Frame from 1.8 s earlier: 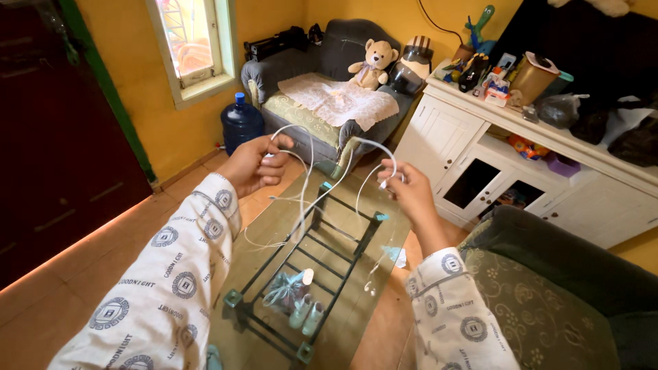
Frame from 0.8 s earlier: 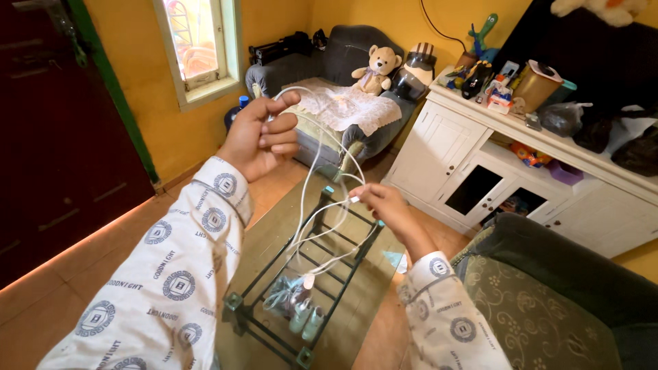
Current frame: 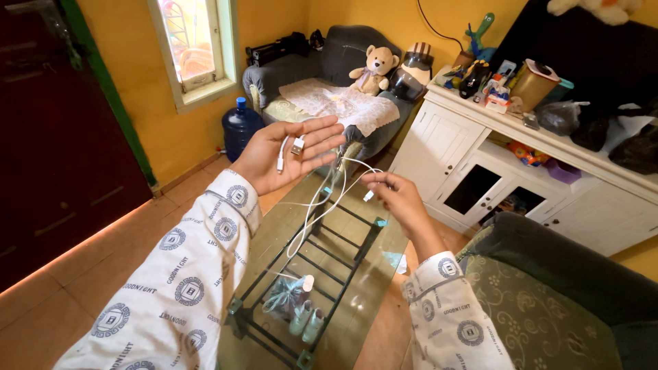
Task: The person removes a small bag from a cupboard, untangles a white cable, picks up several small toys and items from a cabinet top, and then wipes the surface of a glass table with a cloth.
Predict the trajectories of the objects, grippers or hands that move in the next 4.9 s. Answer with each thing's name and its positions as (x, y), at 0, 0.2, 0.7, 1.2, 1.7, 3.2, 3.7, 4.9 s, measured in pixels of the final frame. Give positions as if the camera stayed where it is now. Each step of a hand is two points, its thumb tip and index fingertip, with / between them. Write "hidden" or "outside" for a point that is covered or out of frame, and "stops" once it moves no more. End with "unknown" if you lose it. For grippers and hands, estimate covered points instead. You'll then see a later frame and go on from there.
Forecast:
bunch of white cables: (324, 200) (324, 202) (324, 206) (324, 208) (317, 203) (327, 212) (335, 208) (373, 206)
left hand: (301, 125)/(334, 119) (289, 120)/(323, 110) (288, 120)/(320, 109) (308, 127)/(337, 122) (345, 130)/(377, 146) (297, 121)/(329, 116) (334, 133)/(361, 136) (340, 214)/(355, 205)
right hand: (372, 186)/(364, 180) (380, 181)/(372, 174) (382, 177)/(377, 169) (379, 176)/(374, 171) (337, 185)/(333, 162) (422, 153)/(402, 157) (344, 179)/(343, 147) (434, 130)/(427, 130)

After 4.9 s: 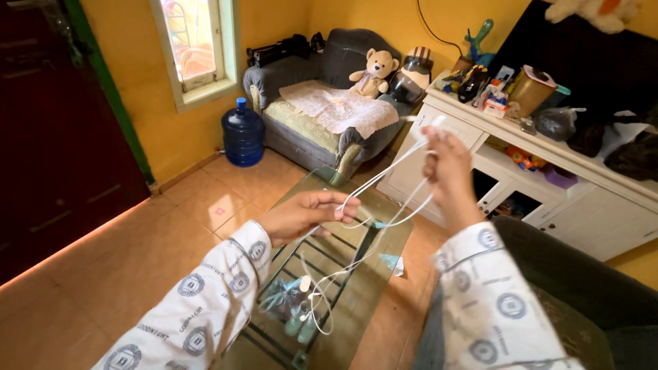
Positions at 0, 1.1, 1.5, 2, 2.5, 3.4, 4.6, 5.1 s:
bunch of white cables: (370, 206) (424, 195) (348, 176) (305, 170) (315, 191) (329, 211) (321, 218) (331, 209)
left hand: (337, 213)/(353, 204) (237, 212)/(237, 221) (278, 147)/(277, 149) (264, 155)/(265, 159) (278, 184)/(272, 185) (328, 168)/(331, 161) (302, 168)/(314, 171) (318, 168)/(330, 162)
right hand: (431, 132)/(425, 132) (580, 127)/(571, 131) (391, 160)/(385, 159) (331, 153)/(321, 156) (322, 169)/(319, 157) (327, 179)/(323, 171) (358, 172)/(342, 171) (349, 181)/(337, 170)

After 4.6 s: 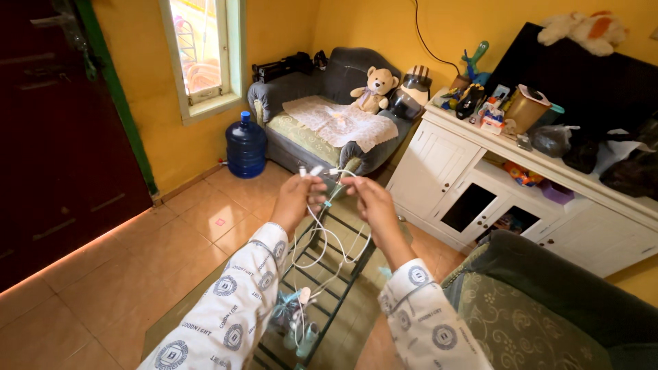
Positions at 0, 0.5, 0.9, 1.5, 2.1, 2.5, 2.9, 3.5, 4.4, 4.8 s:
bunch of white cables: (324, 226) (333, 218) (324, 225) (323, 231) (332, 211) (347, 207) (362, 202) (336, 184) (346, 194) (353, 191)
left hand: (306, 178)/(318, 181) (322, 178)/(333, 173) (320, 181)/(333, 178) (311, 176)/(322, 179) (307, 139)/(316, 142) (352, 120)/(354, 123) (377, 133)/(375, 143) (320, 133)/(325, 145) (318, 136)/(320, 149) (356, 129)/(368, 138)
right hand: (360, 182)/(345, 181) (351, 190)/(340, 179) (333, 206)/(328, 192) (347, 201)/(340, 191) (445, 159)/(443, 147) (411, 136)/(408, 133) (387, 137)/(388, 133) (387, 165)/(382, 173) (427, 125)/(417, 125) (380, 135)/(374, 134)

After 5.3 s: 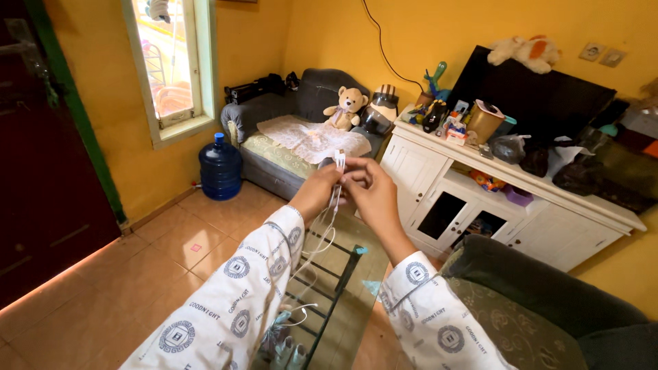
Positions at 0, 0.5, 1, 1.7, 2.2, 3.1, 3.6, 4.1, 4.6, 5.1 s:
bunch of white cables: (329, 216) (341, 234) (330, 277) (380, 204) (349, 213) (334, 201) (336, 207) (354, 223) (357, 225) (345, 238)
left hand: (338, 168)/(349, 173) (340, 182)/(354, 192) (362, 199)/(359, 200) (365, 180)/(356, 197) (362, 168)/(348, 182) (318, 162)/(316, 171) (317, 172)/(311, 180) (374, 235)/(365, 166) (377, 235)/(373, 191) (357, 220)/(355, 199)
right hand: (344, 180)/(346, 164) (356, 193)/(354, 176) (369, 213)/(360, 190) (446, 184)/(439, 176) (372, 228)/(382, 190) (338, 215)/(337, 208) (357, 197)/(354, 200) (358, 198)/(353, 193) (363, 181)/(361, 168) (348, 198)/(349, 183)

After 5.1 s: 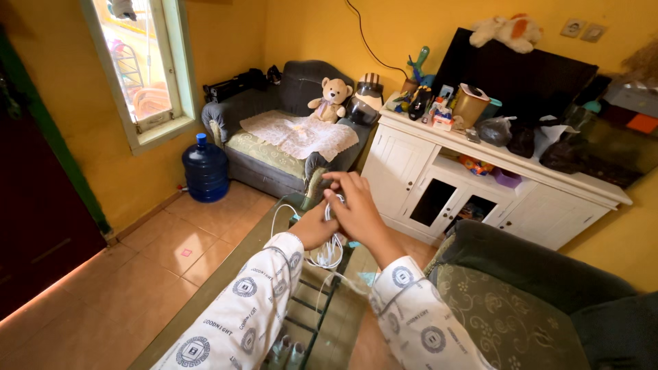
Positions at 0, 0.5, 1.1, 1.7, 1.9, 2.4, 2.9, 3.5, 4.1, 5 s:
bunch of white cables: (329, 236) (321, 210) (291, 214) (326, 221) (321, 222) (308, 213) (305, 212) (289, 219) (332, 220) (300, 225)
left hand: (340, 217)/(338, 194) (326, 188)/(330, 186) (285, 170)/(280, 180) (354, 233)/(347, 210) (347, 236)/(340, 216) (317, 201)/(323, 204) (299, 183)/(305, 189) (289, 173)/(286, 185) (355, 228)/(346, 206) (314, 227)/(317, 227)
right hand: (329, 195)/(328, 179) (307, 250)/(309, 223) (341, 242)/(336, 246) (351, 200)/(348, 190) (341, 199)/(336, 190) (326, 207)/(340, 181) (297, 253)/(303, 219) (358, 224)/(349, 230) (366, 203)/(346, 206) (316, 232)/(323, 216)

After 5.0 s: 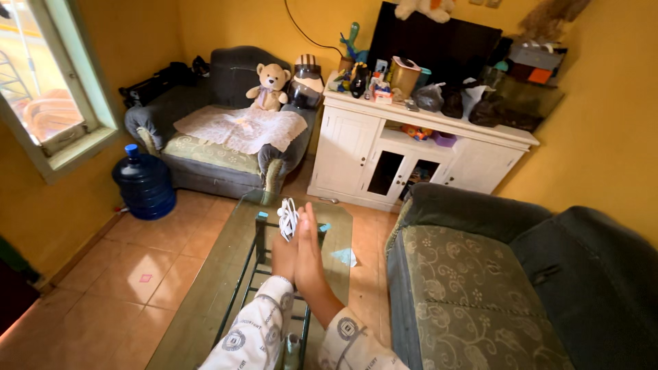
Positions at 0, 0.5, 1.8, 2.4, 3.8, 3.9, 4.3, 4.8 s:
bunch of white cables: (288, 221) (316, 218) (401, 181) (385, 122) (353, 69) (351, 65) stops
left hand: (303, 220)/(303, 219) (327, 214)/(332, 226) (406, 173)/(412, 184) (394, 113)/(397, 122) (357, 66)/(357, 74) (353, 64)/(353, 72) (352, 67)/(349, 71) (352, 66)/(346, 70)
right hand: (308, 224)/(308, 207) (333, 229)/(339, 211) (429, 197)/(416, 204) (402, 133)/(393, 142) (367, 71)/(363, 83) (366, 66)/(362, 74) (363, 71)/(361, 67) (360, 75)/(360, 71)

